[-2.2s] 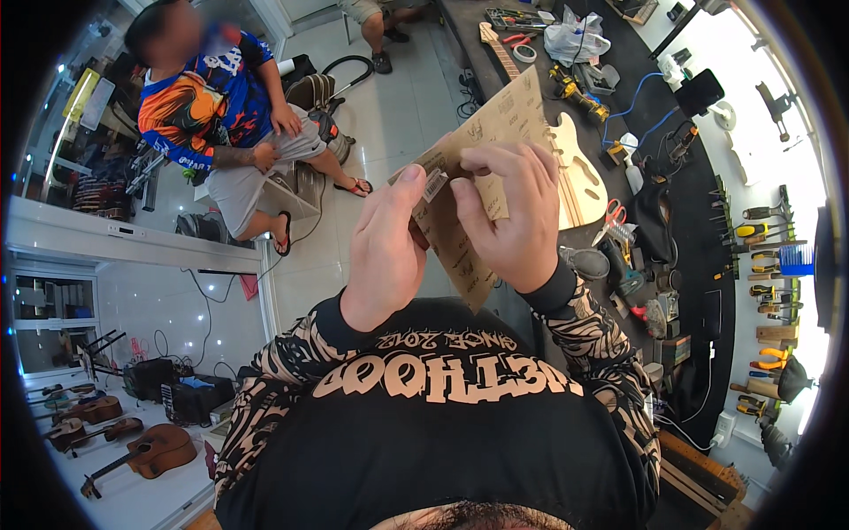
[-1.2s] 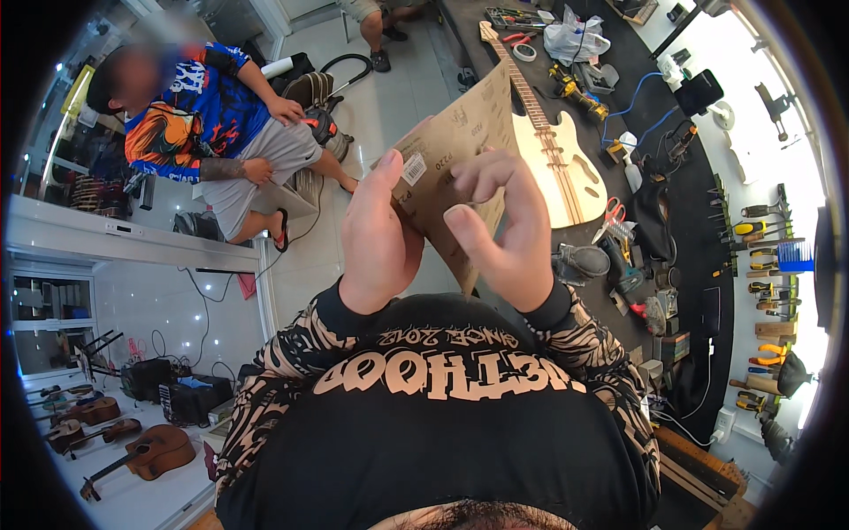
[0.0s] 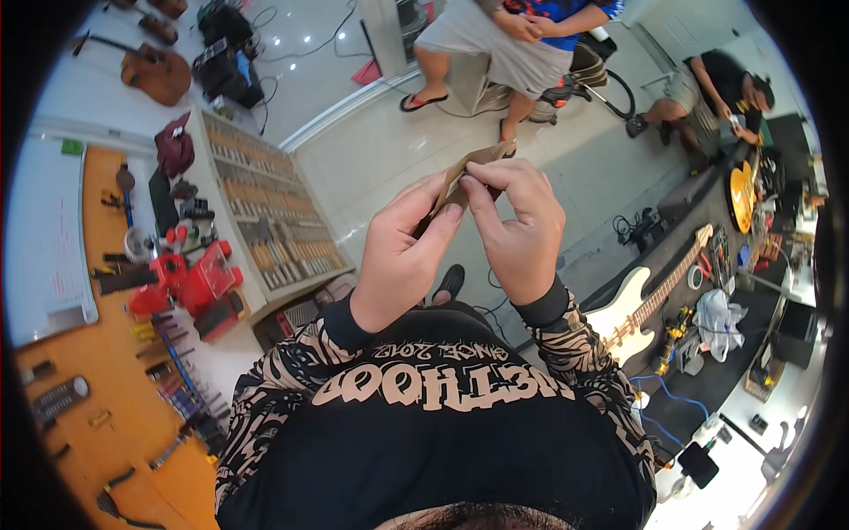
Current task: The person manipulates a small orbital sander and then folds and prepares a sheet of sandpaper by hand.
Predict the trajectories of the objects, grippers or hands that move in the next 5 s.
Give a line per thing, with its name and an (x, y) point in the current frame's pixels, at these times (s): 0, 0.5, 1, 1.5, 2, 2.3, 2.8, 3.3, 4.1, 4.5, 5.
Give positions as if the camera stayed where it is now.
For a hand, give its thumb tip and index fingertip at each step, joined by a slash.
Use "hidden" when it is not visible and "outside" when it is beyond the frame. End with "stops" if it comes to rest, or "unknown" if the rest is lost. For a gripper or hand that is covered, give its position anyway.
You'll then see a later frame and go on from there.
sandpaper sheet, black with tan backing: (462, 183) (384, 303) (369, 320) (363, 326) (346, 310) (353, 333) (342, 314) (343, 263) (348, 323) (369, 360) (357, 359)
small white barcode sticker: hidden hidden (365, 299) (352, 300) (330, 296) (332, 312) (319, 299) (298, 288) (326, 315) (348, 326) hidden
left hand: (452, 211)/(459, 171) (367, 261)/(391, 239) (342, 284)/(362, 278) (331, 290)/(356, 282) (302, 286)/(324, 278) (308, 292)/(330, 284) (290, 291)/(315, 278) (271, 282)/(299, 260) (306, 307)/(333, 287) (340, 331)/(370, 314) (345, 342)/(361, 319)
right hand: (466, 184)/(475, 170) (389, 256)/(391, 256) (383, 300)/(376, 296) (372, 304)/(356, 299) (358, 313)/(351, 303) (353, 315)/(340, 314) (370, 335)/(392, 330) (364, 328)/(370, 322) (387, 343)/(379, 329) (368, 320)/(361, 303) (364, 332)/(345, 336)

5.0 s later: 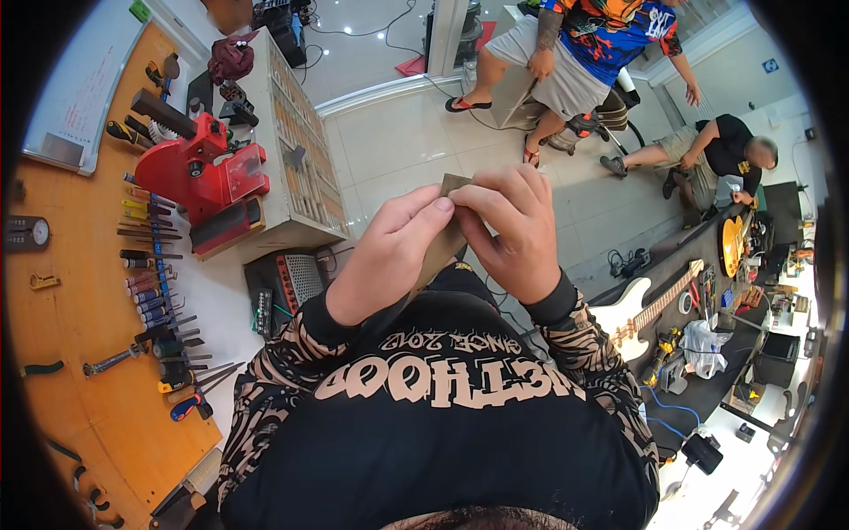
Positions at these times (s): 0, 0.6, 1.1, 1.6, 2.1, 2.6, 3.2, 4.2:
sandpaper sheet, black with tan backing: (444, 241) (444, 250) (450, 248) (449, 250) (443, 262) (443, 262) (443, 268) (463, 311)
small white barcode sticker: hidden hidden hidden (459, 211) (458, 217) (457, 223) (457, 238) hidden
left hand: (444, 211)/(453, 204) (445, 226)/(452, 205) (436, 235)/(454, 216) (431, 234)/(446, 209) (437, 209)/(443, 223) (430, 212)/(446, 214) (443, 206)/(454, 226) (465, 270)/(470, 288)
right hand: (460, 211)/(455, 197) (462, 215)/(455, 198) (470, 213)/(462, 197) (472, 209)/(471, 197) (478, 218)/(473, 201) (480, 219)/(474, 209) (473, 236)/(462, 216) (497, 301)/(489, 289)

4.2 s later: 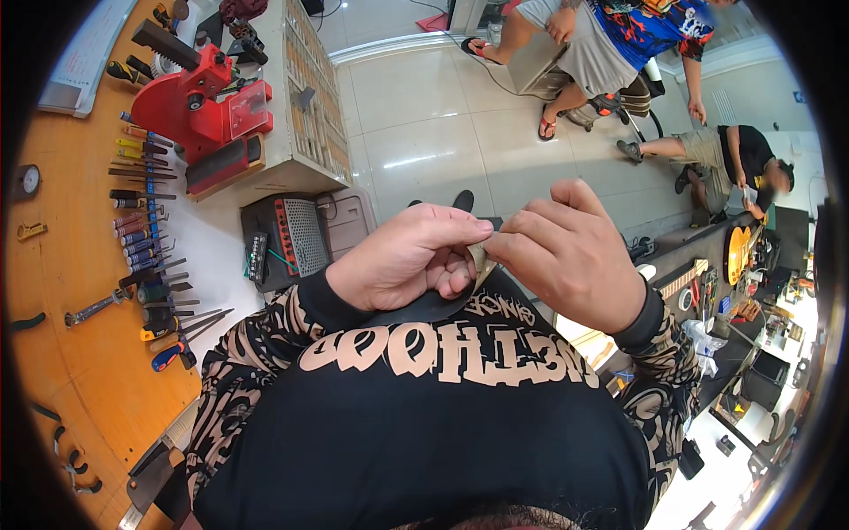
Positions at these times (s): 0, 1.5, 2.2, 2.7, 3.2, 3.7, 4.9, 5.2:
sandpaper sheet, black with tan backing: (475, 265) (468, 253) (461, 227) (498, 119) (593, 120) (623, 93) (683, 92) (686, 78)
small white barcode sticker: hidden (483, 247) (499, 240) hidden hidden hidden hidden hidden
left hand: (481, 221)/(484, 241) (474, 212)/(482, 234) (473, 177)/(473, 196) (506, 102)/(495, 96) (621, 68)/(629, 65) (651, 65)/(658, 67) (674, 79)/(676, 79) (691, 72)/(685, 64)
right hand: (514, 258)/(507, 243) (504, 258)/(492, 242) (506, 244)/(507, 233) (565, 151)/(565, 166) (614, 186)/(600, 198) (633, 173)/(622, 178) (660, 46)/(656, 42) (689, 94)/(679, 79)

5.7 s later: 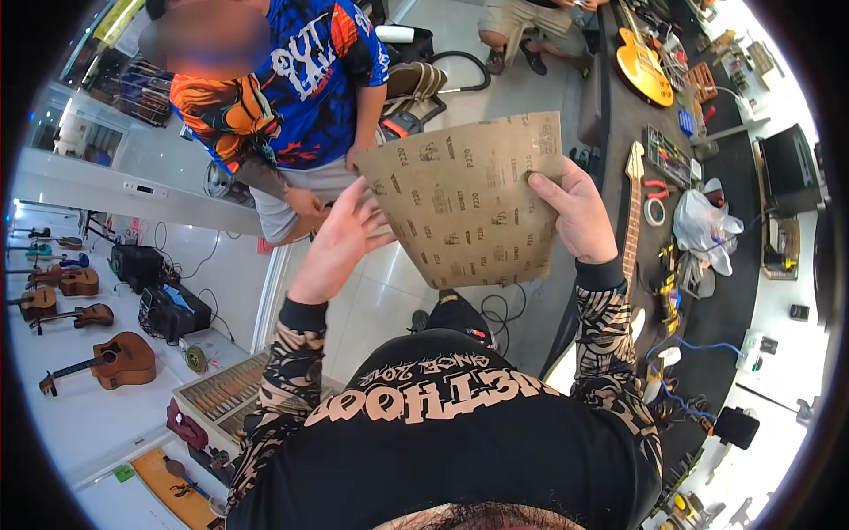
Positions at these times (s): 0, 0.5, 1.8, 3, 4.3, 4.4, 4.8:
sandpaper sheet, black with tan backing: (467, 199) (457, 247) (376, 512) outside stops
left hand: (362, 222)/(374, 174) (353, 303)/(402, 285) (363, 514)/(342, 501) outside outside stops
right hand: (530, 179)/(517, 159) (511, 241)/(505, 223) (371, 527)/(345, 519) outside stops

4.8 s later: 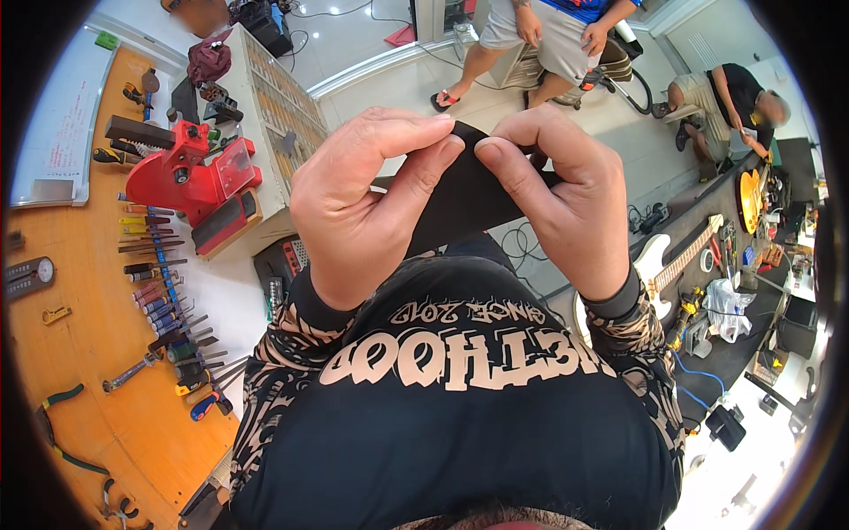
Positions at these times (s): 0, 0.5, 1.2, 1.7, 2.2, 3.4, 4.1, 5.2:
sandpaper sheet, black with tan backing: (462, 199) (460, 197) (418, 181) (422, 177) (439, 178) (485, 162) (482, 171) (485, 175)
left hand: (447, 147)/(442, 122) (443, 148)/(437, 123) (363, 113)/(311, 62) (352, 103)/(283, 70) (365, 122)/(298, 81) (461, 103)/(429, 53) (442, 107)/(417, 53) (437, 103)/(428, 72)
right hand: (481, 149)/(496, 144) (478, 152)/(491, 144) (488, 177)/(504, 137) (535, 141)/(538, 138) (567, 164)/(532, 131) (574, 120)/(545, 63) (537, 94)/(542, 73) (542, 96)/(546, 83)

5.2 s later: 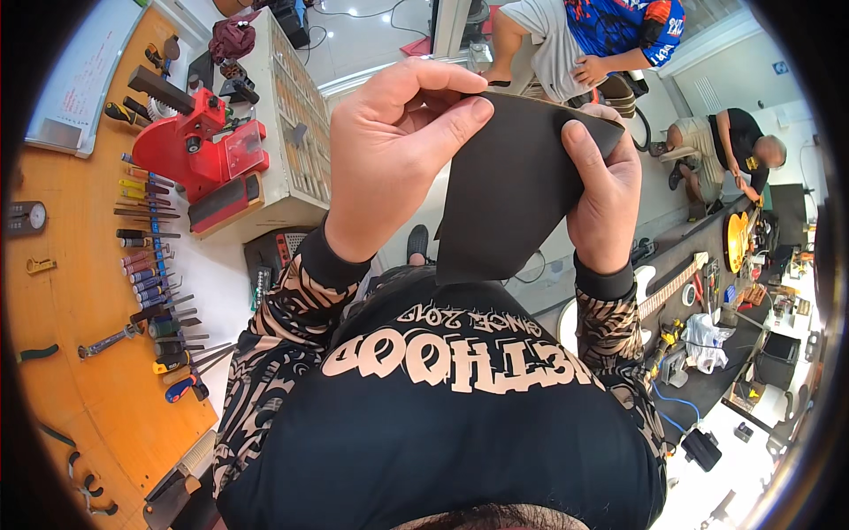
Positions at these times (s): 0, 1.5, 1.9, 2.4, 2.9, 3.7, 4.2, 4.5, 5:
sandpaper sheet, black with tan backing: (511, 183) (506, 192) (499, 190) (492, 190) (485, 153) (501, 142) (497, 186) (499, 196) (493, 211)
left hand: (481, 110)/(477, 81) (461, 106)/(457, 89) (445, 110)/(442, 96) (439, 132)/(438, 120) (430, 130)/(424, 121) (431, 104)/(426, 86) (398, 152)/(391, 133) (376, 174)/(372, 160) (364, 195)/(356, 191)
right hand: (569, 120)/(571, 110) (582, 122)/(573, 108) (572, 116)/(562, 116) (569, 123)/(561, 122) (532, 100)/(531, 103) (552, 186)/(563, 144) (560, 201)/(567, 175) (567, 211)/(577, 197) (588, 236)/(604, 233)

